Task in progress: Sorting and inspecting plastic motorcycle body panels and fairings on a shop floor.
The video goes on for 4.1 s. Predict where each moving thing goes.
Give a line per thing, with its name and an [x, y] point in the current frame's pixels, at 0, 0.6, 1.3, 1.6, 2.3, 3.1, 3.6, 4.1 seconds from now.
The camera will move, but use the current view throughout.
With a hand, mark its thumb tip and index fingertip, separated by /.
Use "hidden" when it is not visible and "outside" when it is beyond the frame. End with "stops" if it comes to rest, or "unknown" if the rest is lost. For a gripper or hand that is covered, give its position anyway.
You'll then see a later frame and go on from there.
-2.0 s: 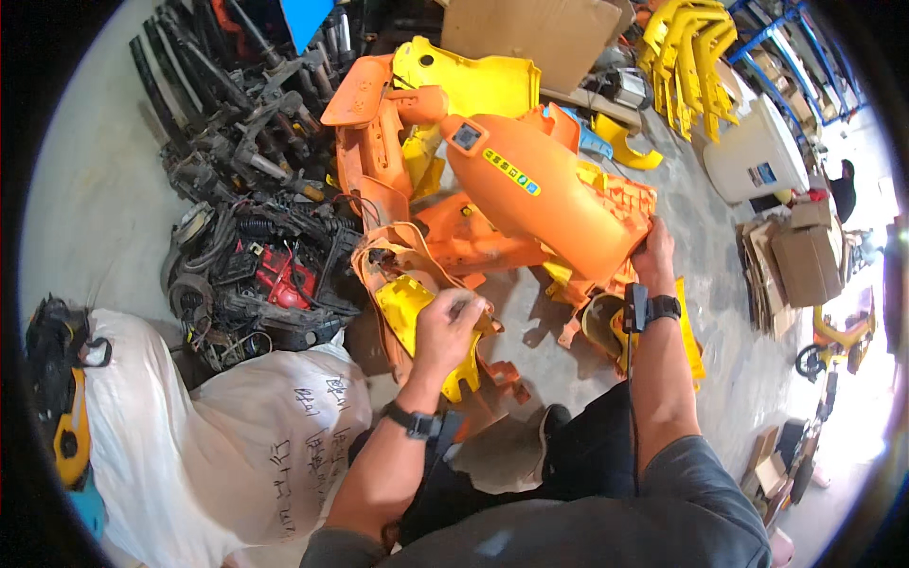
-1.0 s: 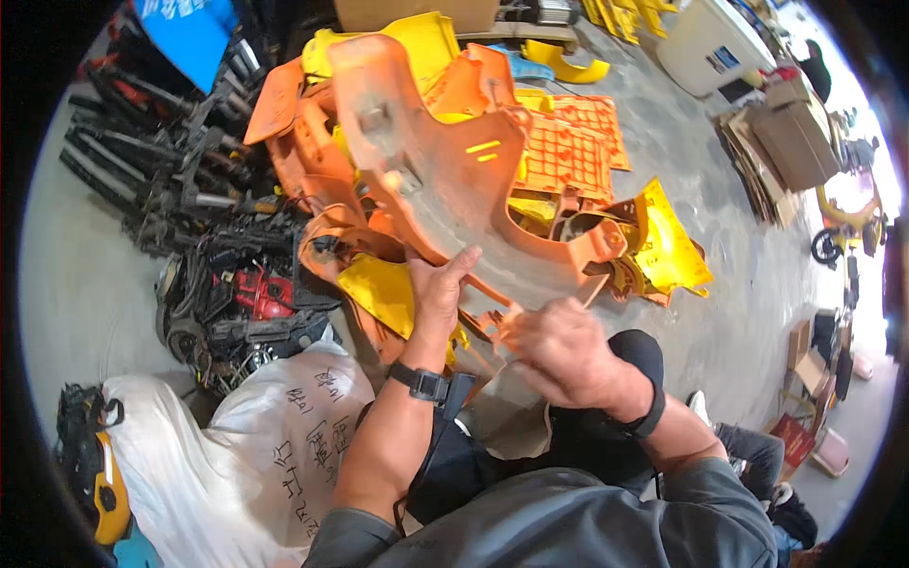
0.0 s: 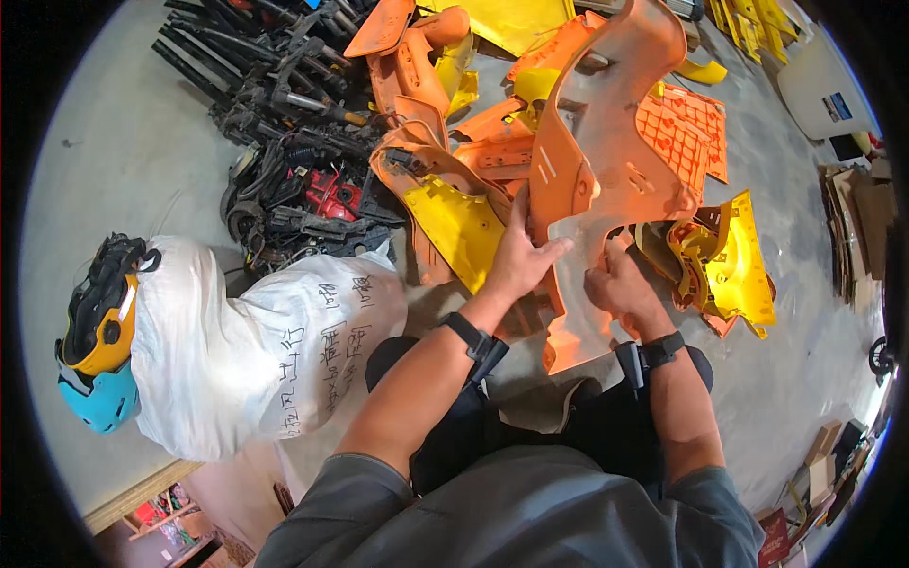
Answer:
large orange fairing with sticker: [604, 163] [596, 172] [618, 166] [597, 163] [463, 247] [447, 179] [422, 181] [422, 181]
yellow notched side panel: [457, 230] [476, 242] [472, 245] [440, 244] [272, 277] [437, 256] [483, 259] [472, 256]
left hand: [555, 233]/[529, 184] [442, 203]/[442, 170] [425, 199]/[429, 192] [360, 211]/[361, 199] [174, 282]/[172, 274] [328, 207]/[340, 189] [442, 241]/[446, 209] [450, 268]/[444, 247]
right hand: [596, 272]/[594, 262] [616, 256]/[617, 237] [615, 251]/[619, 235] [614, 253]/[615, 237] [543, 298]/[542, 284] [561, 254]/[557, 257] [548, 275]/[552, 270] [597, 221]/[597, 200]

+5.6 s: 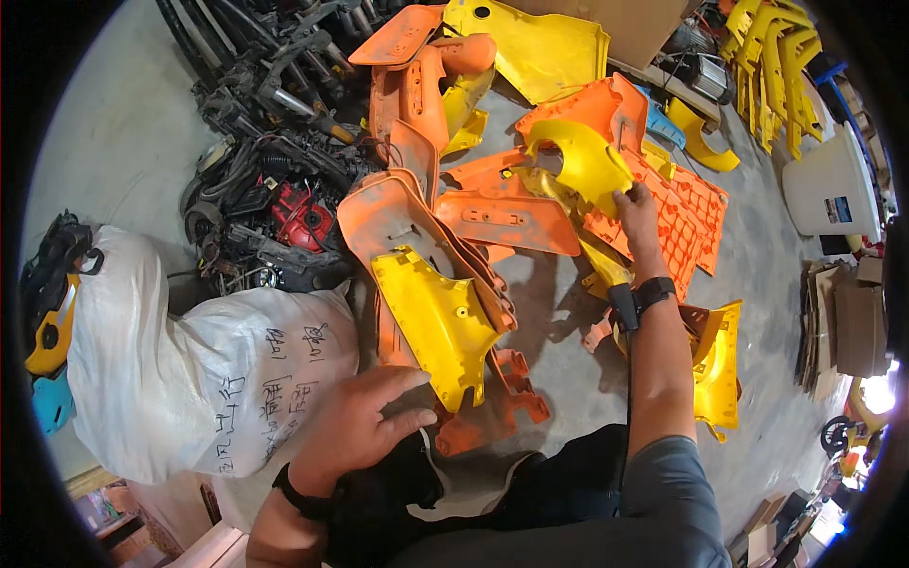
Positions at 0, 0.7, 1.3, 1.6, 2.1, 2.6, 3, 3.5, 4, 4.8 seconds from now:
yellow notched side panel: [438, 324] [437, 346] [425, 325] [424, 326] [435, 334] [433, 335] [435, 332] [432, 329] [424, 326] [431, 310]
yellow curved side panel: [582, 160] [495, 215] [395, 237] [395, 243] [409, 250] [411, 249] [415, 246] [413, 247] [421, 246] [424, 244]
left hand: [432, 419]/[422, 378] [414, 294]/[398, 252] [389, 323]/[384, 313] [393, 331]/[385, 321] [391, 329]/[378, 297] [389, 323]/[376, 293] [389, 316]/[381, 289] [388, 317]/[378, 292] [394, 319]/[380, 298] [404, 318]/[385, 299]
right hand: [616, 192]/[622, 187] [683, 302]/[651, 276] [496, 385]/[487, 385] [489, 394]/[496, 384] [497, 401]/[504, 393] [479, 400]/[492, 395] [485, 394]/[495, 390] [481, 399]/[493, 388] [451, 357]/[452, 329] [451, 347]/[449, 329]

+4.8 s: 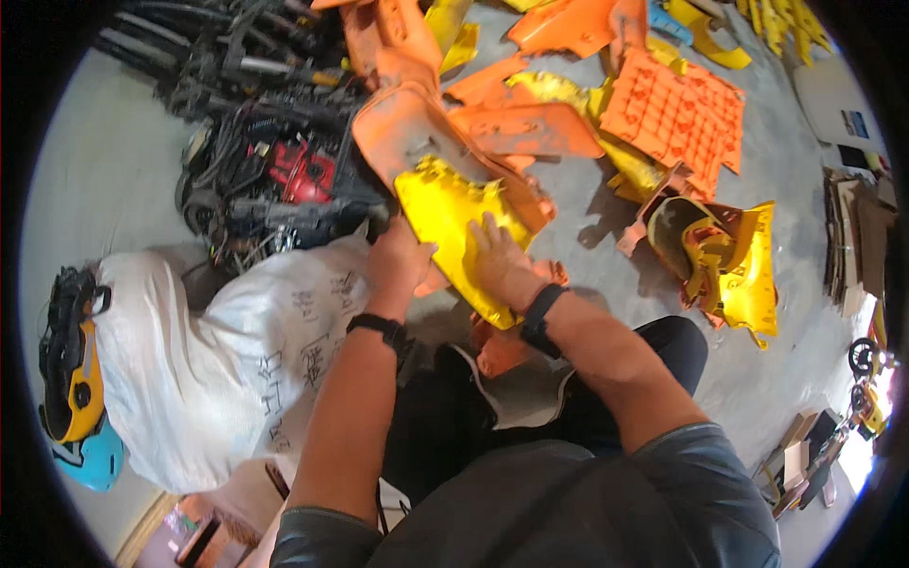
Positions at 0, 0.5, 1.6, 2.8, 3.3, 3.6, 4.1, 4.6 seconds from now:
yellow notched side panel: [457, 234] [448, 235] [457, 242] [483, 245] stops
yellow curved side panel: [438, 168] [422, 176] [417, 172] [426, 174] [426, 174] [426, 174] hidden hidden
long scuffed yellow panel: [568, 97] [568, 97] [568, 97] [576, 108] [621, 85] [665, 58] [500, 186] [451, 253]
left hand: [431, 247]/[407, 232] [418, 251]/[401, 221] [417, 238]/[397, 224] [417, 272]/[395, 241] [420, 264]/[402, 236] [430, 237]/[409, 210] [388, 212]/[376, 204] [413, 229]/[390, 213]
right hand: [485, 269]/[479, 250] [492, 279]/[480, 261] [595, 251]/[596, 234] [594, 163]/[611, 154] [618, 122]/[629, 99] [700, 64]/[706, 38] [530, 140]/[511, 112] [487, 232]/[476, 194]

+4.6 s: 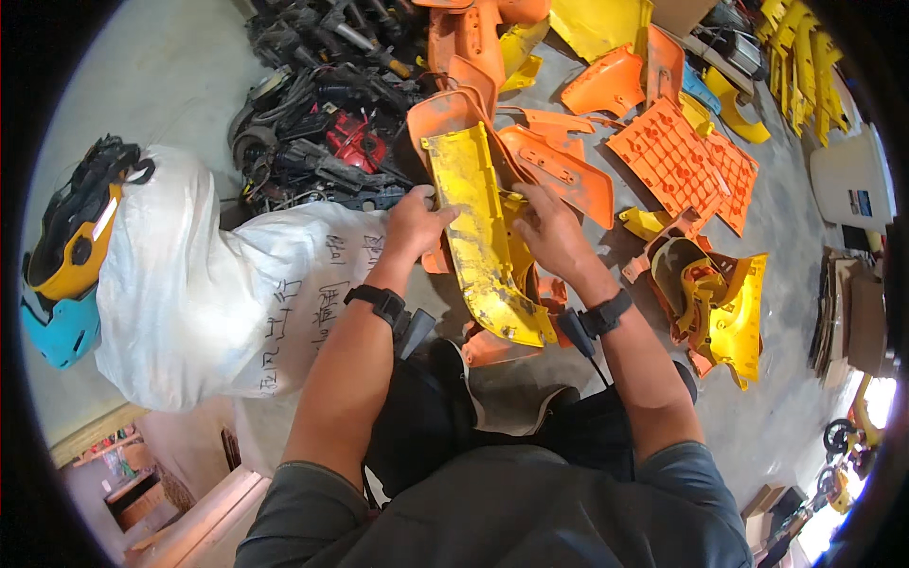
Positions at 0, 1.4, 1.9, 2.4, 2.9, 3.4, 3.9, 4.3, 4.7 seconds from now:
long scuffed yellow panel: [480, 239] [547, 223] [537, 224] [536, 234] [536, 230] [498, 239] [565, 293] stops
long clean yellow panel: [643, 222] [640, 221] [646, 214] [631, 213] [631, 212] [645, 117] [510, 199] [479, 216] [463, 210]
left hand: [452, 210]/[433, 194] [466, 238]/[449, 207] [457, 237]/[443, 206] [462, 230]/[451, 204] [459, 232]/[447, 207] [451, 214]/[438, 201] [442, 171]/[455, 172] [461, 212]/[462, 198] [437, 182]/[441, 161]
right hand: [519, 222]/[518, 188] [620, 216]/[629, 219] [620, 221]/[628, 217] [591, 224]/[600, 211] [590, 217]/[606, 202] [704, 144]/[676, 134] [524, 351]/[524, 338] [495, 362]/[494, 352] [560, 317]/[555, 269]

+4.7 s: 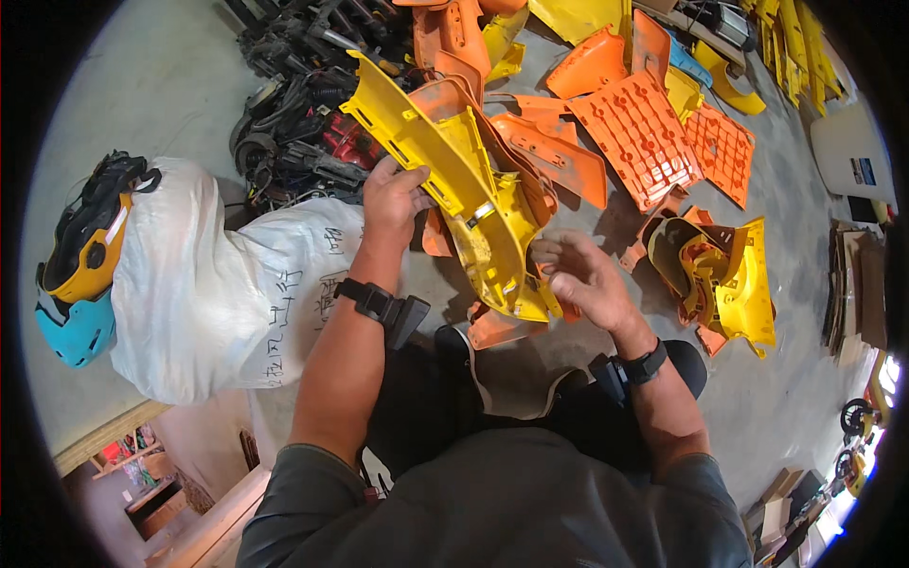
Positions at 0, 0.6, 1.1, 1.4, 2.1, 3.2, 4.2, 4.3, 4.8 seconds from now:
large orange fairing with sticker: [447, 102] [447, 102] [447, 102] [447, 102] [400, 119] [423, 104] [458, 148] [458, 140] outside
nested orange fairings: [525, 173] [525, 173] [525, 173] [525, 173] [496, 153] [503, 149] [481, 151] [482, 143] outside
yellow notched side panel: [511, 206] [511, 206] [511, 206] [511, 206] [496, 217] hidden [484, 214] [488, 208] [404, 29]
long scuffed yellow panel: [469, 149] [469, 149] [469, 149] [469, 149] [484, 239] hidden [471, 218] [474, 213] [364, 58]
long clean yellow panel: [447, 192] [515, 163] [461, 216] [467, 215] [456, 230] [463, 215] [454, 230] [455, 225] [277, 105]
left hand: [423, 169]/[426, 149] [428, 158]/[411, 116] [438, 214]/[441, 207] [447, 216]/[450, 211] [449, 227]/[414, 212] [466, 221]/[436, 196] [459, 238]/[449, 219] [459, 237]/[447, 216] [317, 175]/[320, 118]
right hand: [548, 289]/[543, 243] [640, 194]/[624, 176] [608, 120]/[604, 97] [579, 212]/[577, 208] [534, 222]/[561, 186] [488, 218]/[496, 197] [516, 219]/[529, 190] [518, 214]/[532, 189] [563, 130]/[634, 65]

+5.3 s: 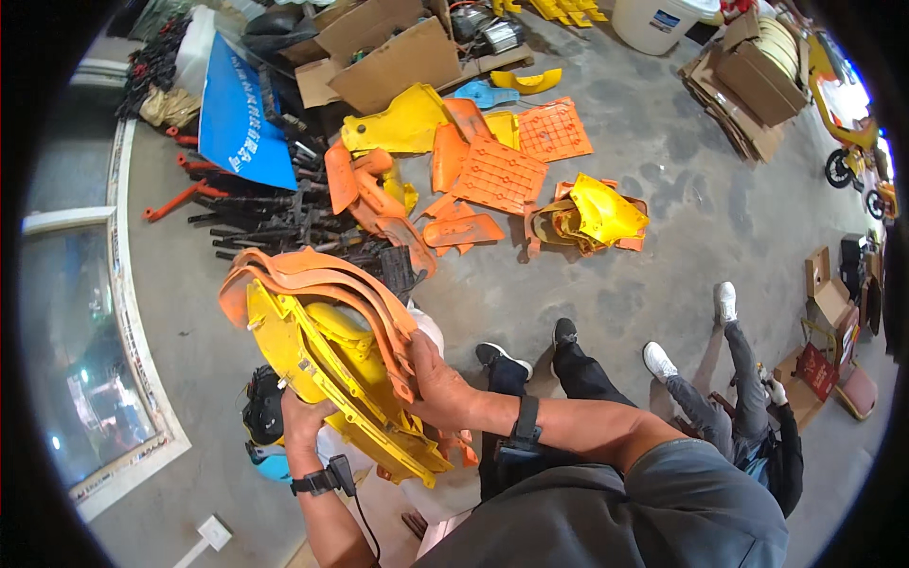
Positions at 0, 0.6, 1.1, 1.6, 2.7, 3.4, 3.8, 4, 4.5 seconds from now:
large orange fairing with sticker: [341, 295] [332, 334] [318, 323] [396, 286] [421, 288] [430, 284] [451, 287] stops
nested orange fairings: [355, 277] [343, 322] [328, 310] [405, 273] [425, 280] [437, 276] [462, 278] stops
yellow notched side panel: [358, 355] [360, 400] [345, 389] [431, 312] [446, 296] [445, 296] [458, 298] stops
long scuffed yellow panel: [344, 376] [343, 415] [336, 401] [428, 331] [445, 307] stops
long clean yellow panel: [324, 386] [323, 418] [320, 409] [417, 340] [443, 316] stops
left hand: [337, 397]/[322, 371] [334, 436]/[322, 413] [325, 421]/[313, 398] [425, 347]/[416, 337] [452, 321]/[446, 323] [455, 339]/[446, 342] [420, 397]/[413, 394] [392, 400]/[388, 395] [333, 465]/[336, 466]
right hand: [403, 398]/[414, 333] [395, 434]/[399, 377] [382, 413]/[383, 353] [459, 322]/[455, 280] [470, 294]/[459, 271] [486, 295]/[476, 278] [621, 333]/[626, 319] [642, 367]/[648, 358] [626, 372]/[629, 358]

